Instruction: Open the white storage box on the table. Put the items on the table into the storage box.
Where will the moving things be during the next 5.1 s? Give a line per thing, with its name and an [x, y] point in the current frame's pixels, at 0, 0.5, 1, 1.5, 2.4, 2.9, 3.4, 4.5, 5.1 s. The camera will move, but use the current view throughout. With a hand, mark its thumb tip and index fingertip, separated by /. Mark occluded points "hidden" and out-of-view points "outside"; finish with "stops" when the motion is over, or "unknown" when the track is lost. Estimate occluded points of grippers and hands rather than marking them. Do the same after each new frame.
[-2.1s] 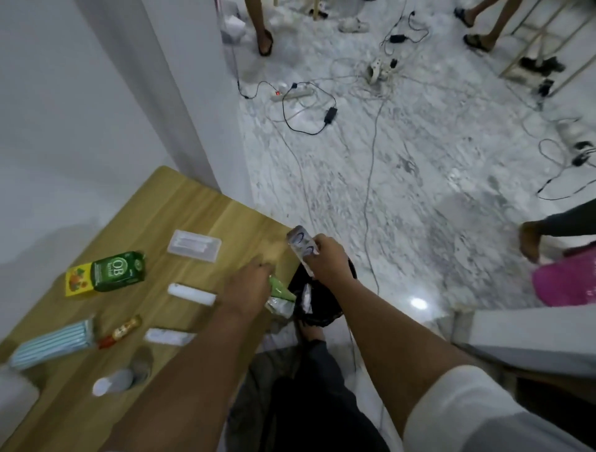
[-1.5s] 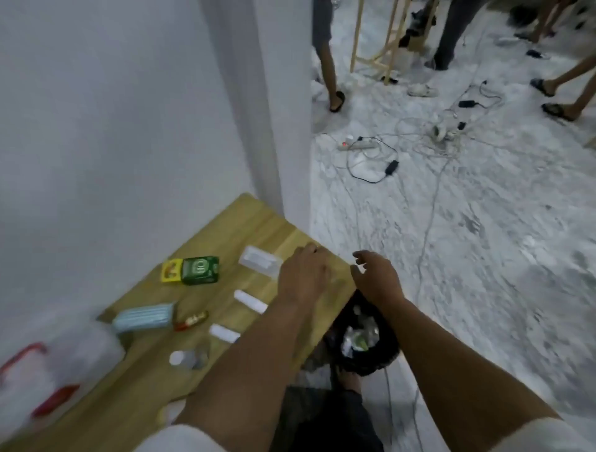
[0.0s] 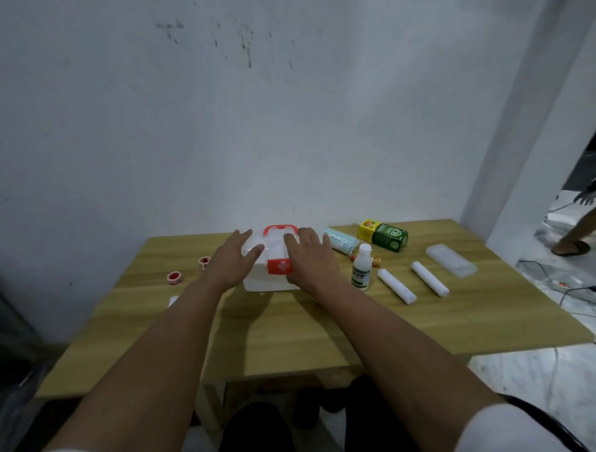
white storage box with red handle: [274, 261] [279, 262] [285, 262] stops
green and yellow carton: [383, 235] [383, 235] [383, 235] [381, 234] [379, 233] [376, 234] [374, 229] [315, 239] [297, 253]
left hand: [263, 244]/[250, 229] [270, 277]/[250, 232] [280, 273]/[227, 224] [275, 264]/[250, 238] [276, 260]/[258, 232] [275, 262]/[258, 236] [274, 262]/[257, 235] [276, 263]/[263, 239] [278, 264]/[259, 235]
right hand: [290, 278]/[289, 236] [285, 258]/[284, 237] [287, 214]/[288, 210] [292, 163]/[308, 177] [392, 237]/[392, 228] [391, 243]/[392, 231] [392, 238]/[390, 224] [337, 238]/[319, 227] [306, 262]/[300, 246]

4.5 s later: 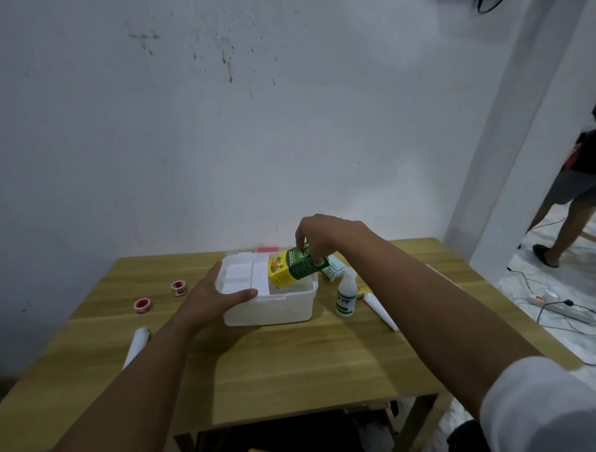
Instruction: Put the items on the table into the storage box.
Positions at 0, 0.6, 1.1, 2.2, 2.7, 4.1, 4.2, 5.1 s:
green and yellow carton: [297, 265] [278, 280] [282, 286] [282, 286] [282, 286] [282, 286] [282, 286] hidden
clear flat plastic case: [439, 282] [439, 282] [439, 282] [328, 237] [282, 273] [276, 279] [276, 279] hidden
light blue striped pack: [333, 268] [333, 268] [333, 268] [333, 268] hidden [328, 248] [323, 233] [274, 276]
right hand: [321, 261]/[302, 249] [288, 287]/[282, 269] [308, 239]/[311, 235] [346, 249]/[341, 225] [291, 286]/[284, 265] [343, 263]/[350, 253] [343, 248]/[344, 233] [285, 290]/[285, 285]

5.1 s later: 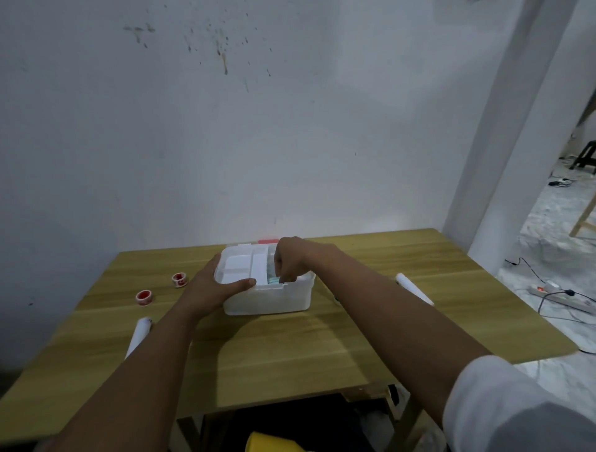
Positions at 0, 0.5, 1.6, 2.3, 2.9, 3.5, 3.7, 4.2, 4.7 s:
yellow bottle with white cap: [275, 444] [275, 444] [275, 444] [275, 444] [275, 426] [299, 253] [302, 267] stops
left hand: [256, 282]/[235, 252] [253, 279]/[233, 253] [257, 286]/[234, 261] [258, 286]/[233, 266] [259, 288]/[235, 264] [258, 285]/[239, 262] stops
right hand: [284, 280]/[284, 276] [282, 277]/[282, 276] [293, 275]/[290, 272] [309, 451]/[319, 434] [296, 423]/[298, 404] [307, 235]/[304, 225] [309, 246]/[303, 239] [321, 242]/[318, 231] [347, 261]/[349, 250]

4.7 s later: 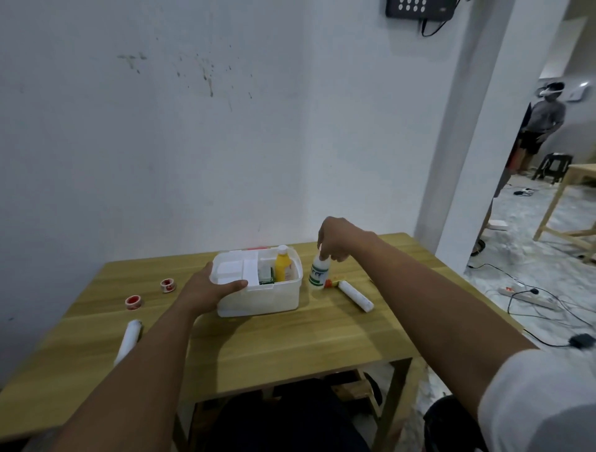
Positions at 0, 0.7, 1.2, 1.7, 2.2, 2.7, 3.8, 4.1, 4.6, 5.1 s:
white bottle with green label: [319, 269] [287, 267] stops
small amber bottle with red cap: [332, 283] [332, 283] [332, 283] [322, 283] [290, 231] [275, 270] [275, 277] stops
white gauze roll: [356, 295] [356, 295] [356, 295] [356, 295] [356, 295] [356, 295] [356, 295] [357, 293] [346, 296] [298, 245]
white gauze roll: [384, 284] [384, 284] [384, 284] [384, 284] [384, 284] [384, 284] [384, 284] [367, 276] [337, 260] [304, 243]
right hand: [323, 259]/[325, 250] [286, 264]/[286, 249] [315, 240]/[315, 242] [323, 281]/[326, 275] [293, 229]/[292, 224] [276, 264]/[273, 261] [338, 278]/[354, 263] [344, 289]/[366, 292] [334, 283]/[341, 281] [295, 237]/[302, 217]

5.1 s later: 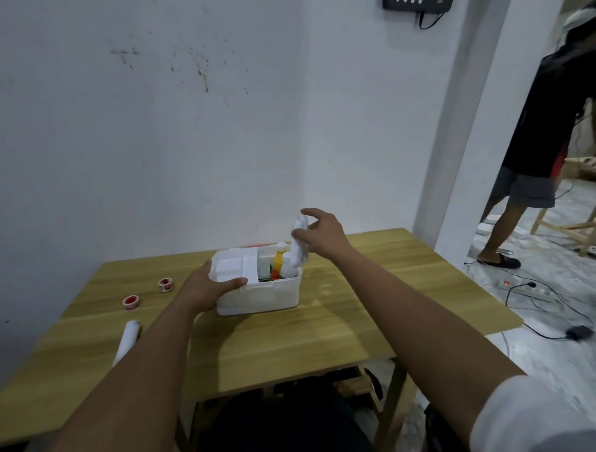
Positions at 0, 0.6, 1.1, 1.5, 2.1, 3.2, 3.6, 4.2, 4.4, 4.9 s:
white gauze roll: [297, 241] [289, 255] [284, 256] [284, 262] [284, 272] stops
white gauze roll: [303, 240] [298, 248] [290, 256] [292, 263] hidden [295, 269] stops
red and white tape roll: [166, 284] [166, 284] [166, 284] [166, 284] [166, 284] [169, 284] [178, 280] hidden hidden hidden
left hand: [246, 279]/[223, 259] [246, 280]/[224, 260] [245, 280]/[223, 260] [245, 280]/[225, 260] [235, 262]/[218, 261] [175, 285]/[170, 285] [182, 277]/[180, 281] [231, 272]/[223, 283] [227, 272]/[225, 277] [238, 273]/[227, 280]
right hand: [294, 233]/[301, 213] [288, 244]/[296, 228] [282, 263]/[285, 241] [282, 266]/[283, 258] [285, 260]/[298, 240] [283, 285]/[284, 248] [285, 283]/[285, 246] [284, 283]/[286, 249] stops

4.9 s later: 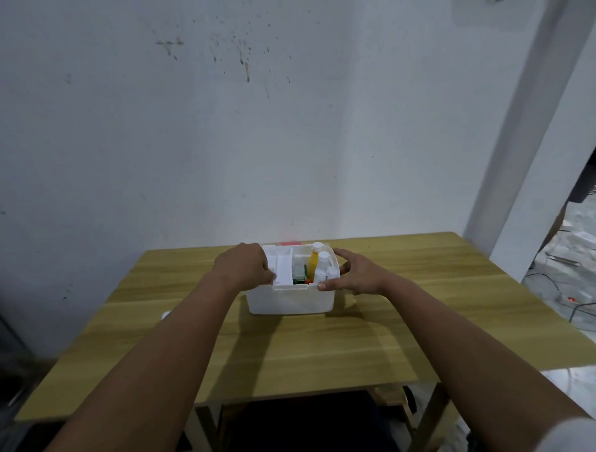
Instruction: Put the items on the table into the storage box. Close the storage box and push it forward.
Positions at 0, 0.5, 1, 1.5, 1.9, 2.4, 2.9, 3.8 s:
white gauze roll: [166, 315] [191, 294] [213, 276] [284, 269] stops
left hand: [272, 273]/[260, 279] [192, 306]/[177, 305] [219, 269]/[209, 271] [289, 251]/[270, 256] [257, 230]/[247, 257] [251, 200]/[252, 227] [256, 238]/[253, 252] [287, 303]/[264, 264]
right hand: [322, 288]/[325, 252] [319, 288]/[326, 251] [320, 290]/[330, 252] [331, 254]/[342, 244] [324, 232]/[323, 254] [324, 197]/[323, 214] [310, 250]/[318, 245] [304, 299]/[326, 258]

